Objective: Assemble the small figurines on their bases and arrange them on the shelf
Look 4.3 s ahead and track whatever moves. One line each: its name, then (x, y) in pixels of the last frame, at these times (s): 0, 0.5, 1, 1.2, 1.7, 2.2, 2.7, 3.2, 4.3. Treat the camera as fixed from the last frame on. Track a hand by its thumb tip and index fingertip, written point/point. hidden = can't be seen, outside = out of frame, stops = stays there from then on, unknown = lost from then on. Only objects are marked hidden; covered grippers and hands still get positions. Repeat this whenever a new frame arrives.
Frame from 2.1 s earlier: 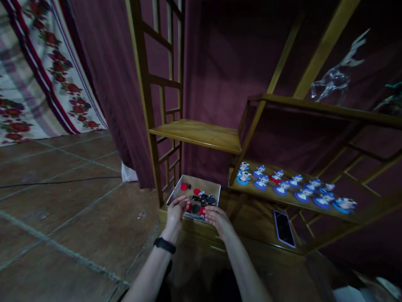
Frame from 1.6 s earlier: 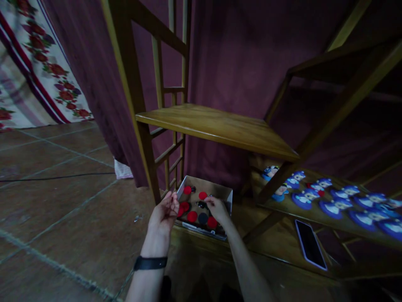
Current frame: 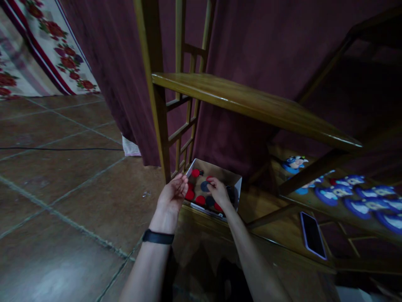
black round base: (205, 186) (191, 185) (183, 183) (183, 183) (185, 183) (184, 181) (186, 182) (199, 186) (212, 192)
left hand: (183, 181)/(182, 175) (190, 183)/(191, 177) (183, 180)/(183, 173) (182, 179)/(182, 173) (182, 180)/(185, 173) (183, 179)/(184, 174) (184, 180)/(185, 175) (199, 183)/(200, 179) (213, 188)/(211, 187)
right hand: (209, 184)/(207, 180) (203, 183)/(199, 179) (195, 198)/(187, 197) (209, 192)/(202, 190) (221, 183)/(216, 182) (221, 180)/(219, 179) (211, 191)/(208, 185) (224, 190)/(215, 189) (219, 191)/(219, 187)

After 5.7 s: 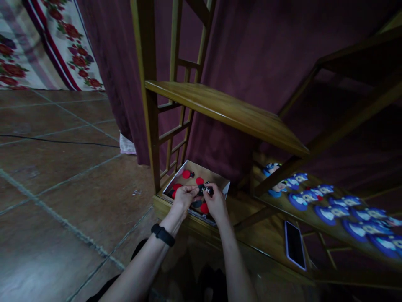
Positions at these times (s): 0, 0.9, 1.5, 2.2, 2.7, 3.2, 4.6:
right hand: (206, 192)/(205, 187) (204, 197)/(202, 192) (201, 194)/(203, 187) (204, 188)/(206, 186) (203, 191)/(207, 183) (209, 188)/(214, 182) (204, 190)/(206, 184)

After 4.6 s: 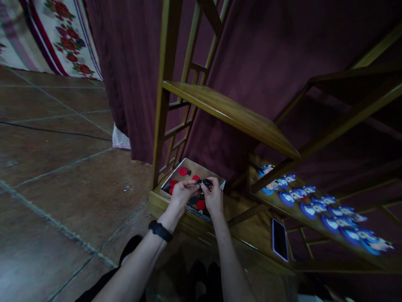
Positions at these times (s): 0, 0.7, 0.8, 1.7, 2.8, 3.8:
black round base: (199, 184) (199, 188) (198, 189) (201, 190) (246, 270) (276, 257)
black-haired figurine with red hair ties: (206, 183) (206, 184) (206, 185) (202, 181) (251, 241) (287, 224)
left hand: (202, 186)/(198, 183) (200, 188)/(197, 186) (199, 188)/(197, 186) (199, 186)/(198, 182) outside/(251, 240) (295, 273)/(276, 225)
right hand: (204, 186)/(206, 181) (200, 188)/(203, 184) (200, 188)/(203, 185) (206, 186)/(206, 183) (280, 287)/(257, 248) (312, 264)/(281, 225)

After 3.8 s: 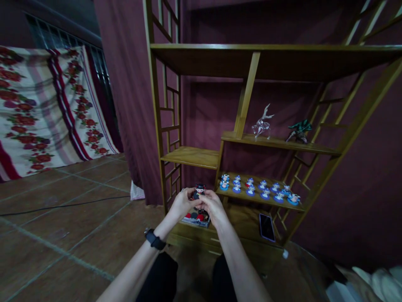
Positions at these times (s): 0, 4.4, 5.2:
black round base: (198, 200) (213, 157) (213, 157)
black-haired figurine with red hair ties: (200, 190) (213, 152) (213, 152)
left hand: (202, 201)/(202, 194) (185, 182)/(183, 178) (168, 201)/(166, 198)

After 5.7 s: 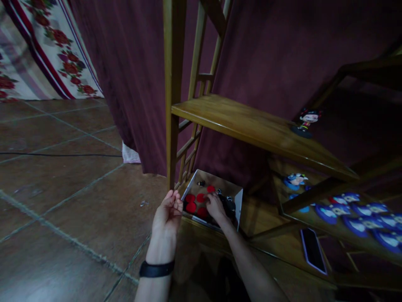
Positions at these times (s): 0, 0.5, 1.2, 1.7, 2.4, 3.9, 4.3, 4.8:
black round base: hidden hidden (186, 204) (213, 200) (186, 195) stops
left hand: (175, 198)/(171, 191) (164, 199)/(157, 193) (163, 197)/(156, 193) (198, 199)/(198, 194) (189, 198)/(187, 191) stops
right hand: (210, 201)/(204, 197) (192, 207)/(187, 200) (189, 207)/(189, 201) (216, 202)/(218, 201) (234, 202)/(229, 200) (225, 201)/(220, 194) (230, 212)/(224, 204) (228, 212)/(224, 205)

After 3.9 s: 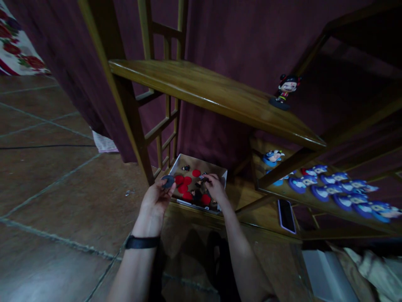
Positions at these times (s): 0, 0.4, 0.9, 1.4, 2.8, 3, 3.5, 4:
black round base: (167, 182) (168, 181) (167, 181) (167, 181) (172, 179) (173, 179) (180, 180) (191, 182)
left hand: (167, 182)/(166, 178) (166, 181)/(165, 177) (166, 182)/(165, 176) (166, 182)/(164, 177) (170, 183)/(167, 178) (170, 182)/(168, 177) (178, 182)/(178, 177) (190, 182)/(189, 180)
right hand: (208, 183)/(203, 178) (214, 193)/(209, 187) (212, 194)/(209, 187) (207, 189)/(204, 188) (209, 186)/(208, 184) (207, 190)/(208, 186) (203, 182)/(207, 176) (202, 181)/(203, 174)

